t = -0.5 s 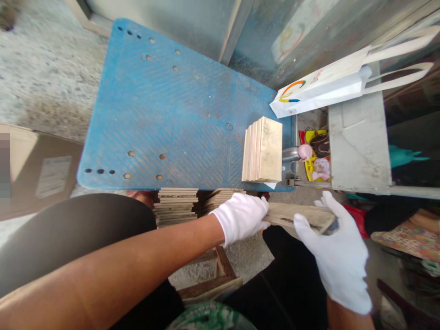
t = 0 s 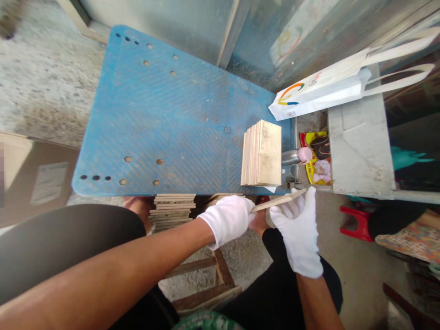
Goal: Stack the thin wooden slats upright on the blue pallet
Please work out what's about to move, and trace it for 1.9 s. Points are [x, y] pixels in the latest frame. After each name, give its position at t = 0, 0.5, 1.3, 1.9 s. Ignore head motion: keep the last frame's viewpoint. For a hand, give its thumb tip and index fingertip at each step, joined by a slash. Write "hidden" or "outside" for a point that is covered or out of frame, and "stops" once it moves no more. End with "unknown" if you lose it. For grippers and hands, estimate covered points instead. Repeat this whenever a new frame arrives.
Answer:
thin wooden slat: [276, 202] [254, 188] [285, 171] [274, 152]
left hand: [255, 215]/[248, 218] [256, 199]/[250, 205] [267, 197]/[255, 206] [257, 208]/[245, 208]
right hand: [272, 207]/[310, 189] [234, 214]/[267, 186] [273, 176]/[286, 166] [261, 155]/[280, 149]

